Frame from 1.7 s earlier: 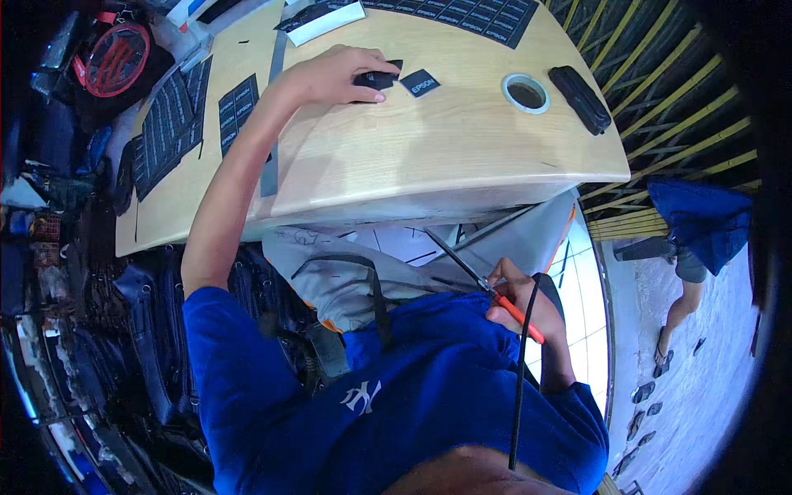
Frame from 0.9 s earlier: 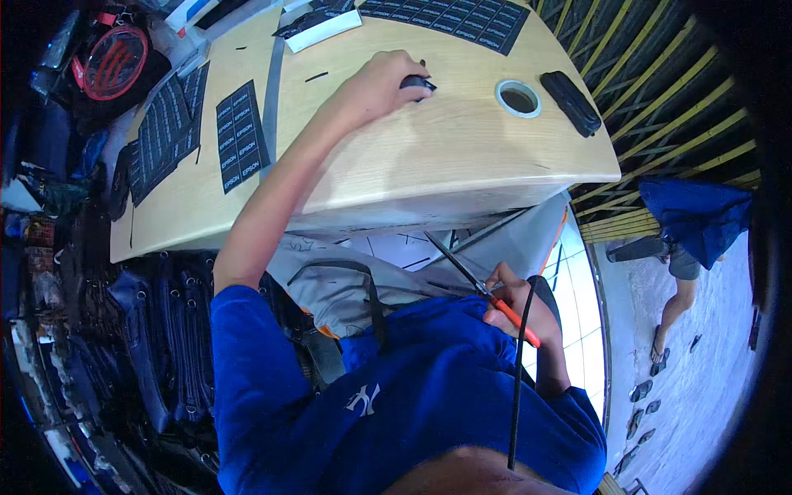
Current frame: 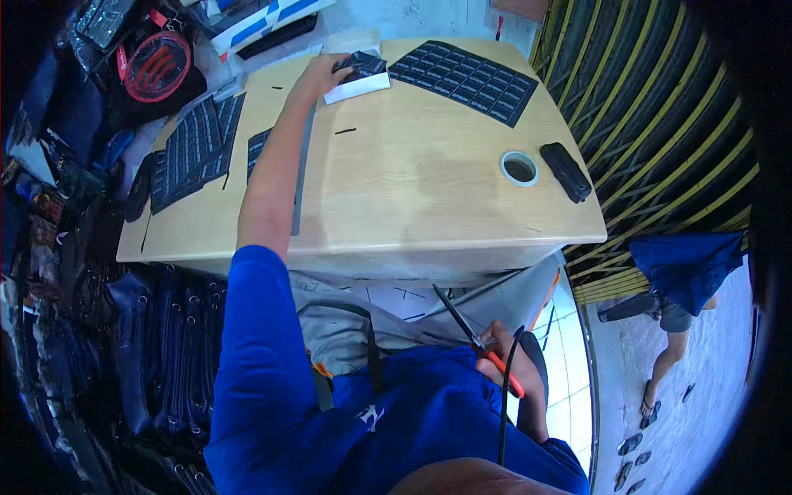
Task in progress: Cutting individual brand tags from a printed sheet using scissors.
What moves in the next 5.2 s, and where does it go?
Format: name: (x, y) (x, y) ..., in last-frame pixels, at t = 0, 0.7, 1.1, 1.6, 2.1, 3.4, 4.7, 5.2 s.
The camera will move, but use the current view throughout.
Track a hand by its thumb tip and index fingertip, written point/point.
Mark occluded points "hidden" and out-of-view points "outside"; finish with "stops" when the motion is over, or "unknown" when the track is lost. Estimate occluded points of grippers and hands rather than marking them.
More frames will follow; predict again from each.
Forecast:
orange-handled scissors: (479, 345) (452, 322) (443, 334) (447, 300) (465, 281) (471, 333) (440, 351) (438, 341)
black EPSON label sheet piece: (257, 151) (257, 151) (257, 151) (318, 246) (402, 257) (402, 241) stops
left hand: (351, 70)/(349, 56) (266, 203)/(255, 177) (285, 250)/(268, 228) (359, 314)/(365, 302) (387, 365)/(370, 301) (413, 311)/(404, 269) (411, 302)/(403, 282) (416, 307)/(409, 287)
right hand: (470, 368)/(484, 341) (453, 353)/(461, 313) (443, 372)/(448, 313) (435, 329)/(455, 288) (432, 299)/(462, 270) (473, 369)/(480, 314) (437, 376)/(443, 326) (436, 366)/(440, 319)

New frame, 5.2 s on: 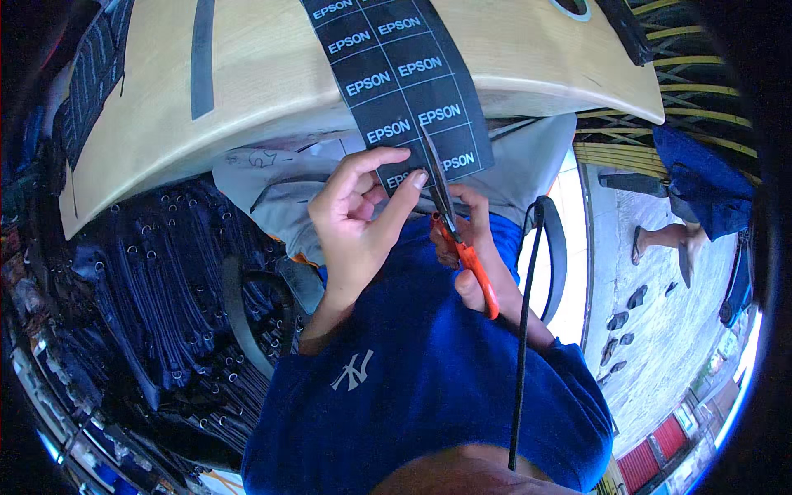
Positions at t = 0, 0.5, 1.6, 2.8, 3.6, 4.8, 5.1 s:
black EPSON label sheet piece: (398, 87) (396, 82) (401, 75) (408, 103) (408, 105) (413, 112) (413, 113)
left hand: (417, 182)/(401, 152) (417, 187)/(400, 157) (416, 171)/(400, 132) (431, 188)/(411, 126) (406, 155)/(385, 112) (423, 165)/(392, 104) (412, 149)/(385, 94)
right hand: (461, 281)/(446, 190) (452, 272)/(450, 193) (436, 259)/(445, 206) (461, 264)/(442, 199) (470, 277)/(438, 197) (459, 253)/(439, 196) (459, 259)/(443, 194)

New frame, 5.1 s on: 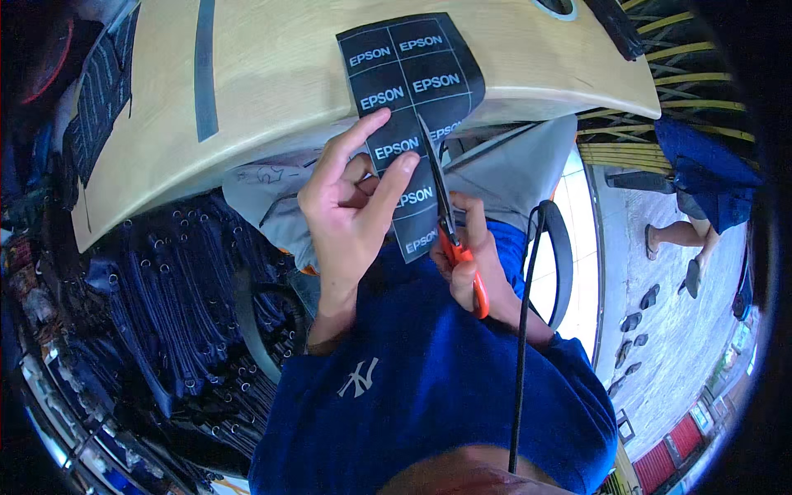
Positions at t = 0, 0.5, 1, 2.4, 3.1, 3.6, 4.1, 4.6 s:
black EPSON label sheet piece: (406, 127) (400, 136) (404, 138) (412, 139) (413, 143) (410, 142) (414, 148) (424, 156)
left hand: (407, 162)/(379, 111) (415, 177)/(385, 113) (418, 188)/(393, 127) (415, 183)/(398, 133) (420, 192)/(405, 143) (417, 166)/(401, 121) (426, 184)/(408, 132) (437, 195)/(423, 143)
right hand: (456, 266)/(443, 203) (467, 288)/(443, 196) (466, 288)/(444, 195) (469, 277)/(446, 194) (455, 251)/(440, 202) (463, 264)/(445, 195) (472, 274)/(444, 189) (473, 260)/(445, 193)

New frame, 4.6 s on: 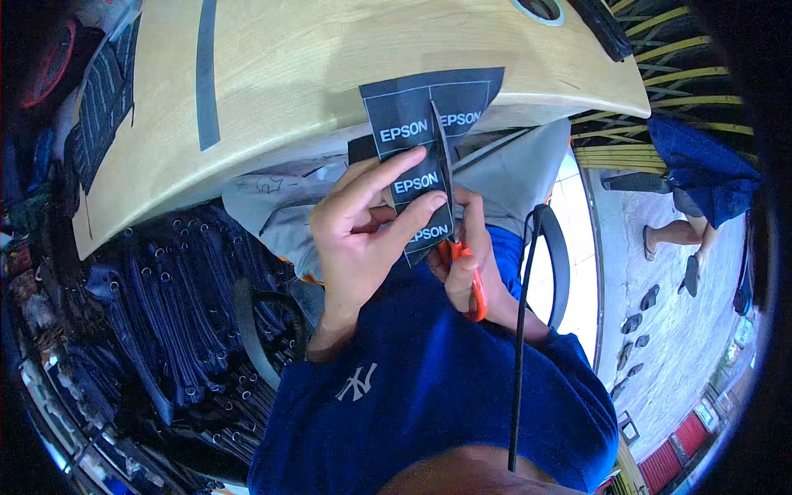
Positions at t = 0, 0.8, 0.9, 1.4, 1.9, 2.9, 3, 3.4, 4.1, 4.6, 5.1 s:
orange-handled scissors: (454, 231) (453, 230) (454, 229) (453, 227) (454, 244) (454, 264) (449, 261) (460, 262) (535, 128) (506, 120) (542, 101)
black EPSON label sheet piece: (418, 161) (421, 167) (421, 167) (414, 169) (400, 174) (398, 192) (393, 191) (392, 170) (407, 162) (402, 177) (348, 166)
left hand: (432, 198)/(418, 149) (434, 196)/(409, 142) (434, 198)/(410, 143) (432, 187)/(404, 127) (410, 163)/(377, 32) (421, 192)/(442, 100) (406, 189)/(437, 81) (378, 124)/(418, 70) (443, 160)/(467, 84) (428, 169)/(442, 66) (359, 141)/(399, 127)
right hand: (467, 259)/(440, 198) (475, 278)/(444, 192) (474, 273)/(443, 194) (464, 259)/(438, 200) (483, 288)/(436, 207) (474, 318)/(424, 213) (474, 319)/(426, 207) (502, 340)/(432, 207) (447, 172)/(527, 95) (430, 173)/(507, 70) (459, 141)/(517, 73)

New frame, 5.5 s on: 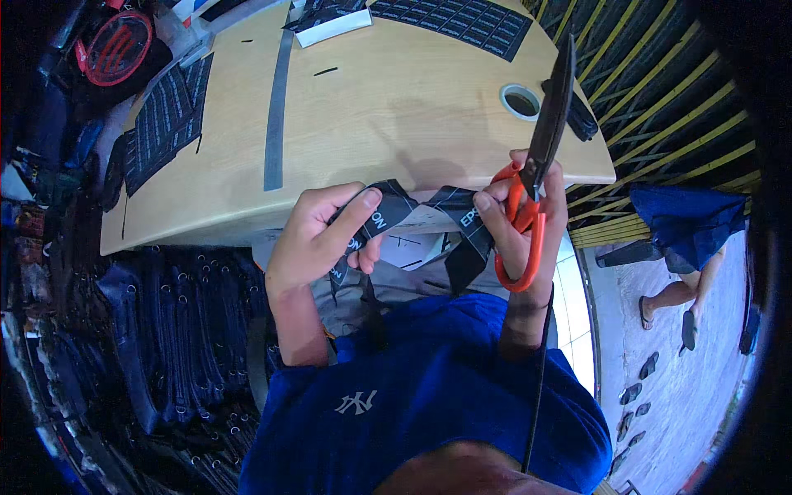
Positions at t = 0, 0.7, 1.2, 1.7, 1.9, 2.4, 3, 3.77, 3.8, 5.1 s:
orange-handled scissors: (533, 173) (536, 173) (605, 150) outside (431, 6) (427, 100) (451, 198) (407, 226) (408, 228) (459, 321)
black EPSON label sheet piece: (369, 223) (352, 229) (290, 234) (322, 158) (335, 165) (329, 155) (352, 193) (384, 245) (384, 247) (392, 302)
black EPSON label strip: (468, 230) (462, 226) (505, 190) (434, 65) (452, 82) (452, 82) (452, 82) (452, 82) (452, 82) hidden
left hand: (374, 192)/(377, 231) (350, 199)/(358, 235) (283, 201)/(304, 233) (310, 110)/(334, 108) (332, 111)/(320, 104) (347, 141)/(330, 112) (367, 199)/(373, 185) (408, 232)/(404, 221) (408, 233)/(404, 222) (398, 286)/(391, 295)
right hand: (473, 197)/(513, 155) (483, 194)/(512, 149) (548, 147)/(578, 127) (432, 6)/outside (417, 20)/(446, 4) (387, 142)/(434, 78) (433, 231)/(468, 178) (423, 257)/(441, 196) (422, 258)/(439, 196) (470, 347)/(452, 322)

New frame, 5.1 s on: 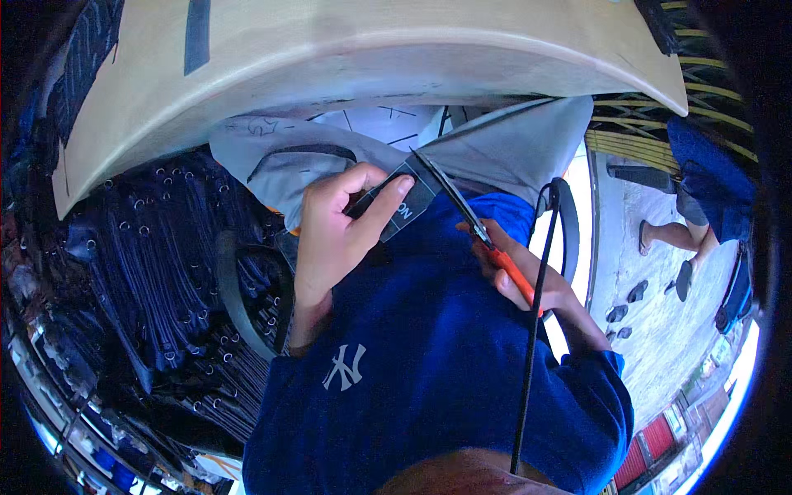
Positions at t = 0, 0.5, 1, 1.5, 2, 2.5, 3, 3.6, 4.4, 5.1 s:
orange-handled scissors: (480, 233) (474, 238) (472, 234) (471, 235) (471, 236) (467, 237) (465, 236) (468, 174) (475, 172) (471, 207)
black EPSON label sheet piece: (394, 207) (396, 214) (395, 211) (398, 215) (399, 215) (397, 212) (396, 212) (425, 214) (413, 209) (384, 180)
left hand: (402, 184)/(392, 196) (408, 183)/(396, 196) (409, 180)/(397, 195) (416, 187)/(402, 202) (417, 187)/(403, 204) (414, 185)/(402, 200) (410, 184)/(398, 199) (422, 197)/(421, 188) (405, 230)/(407, 181) (383, 203)/(383, 157)
right hand: (498, 279)/(467, 228) (494, 288)/(458, 237) (494, 285)/(458, 231) (492, 282)/(454, 234) (486, 280)/(452, 234) (481, 274)/(449, 235) (464, 275)/(453, 239) (436, 219)/(448, 168) (453, 217)/(461, 171) (458, 273)/(478, 195)

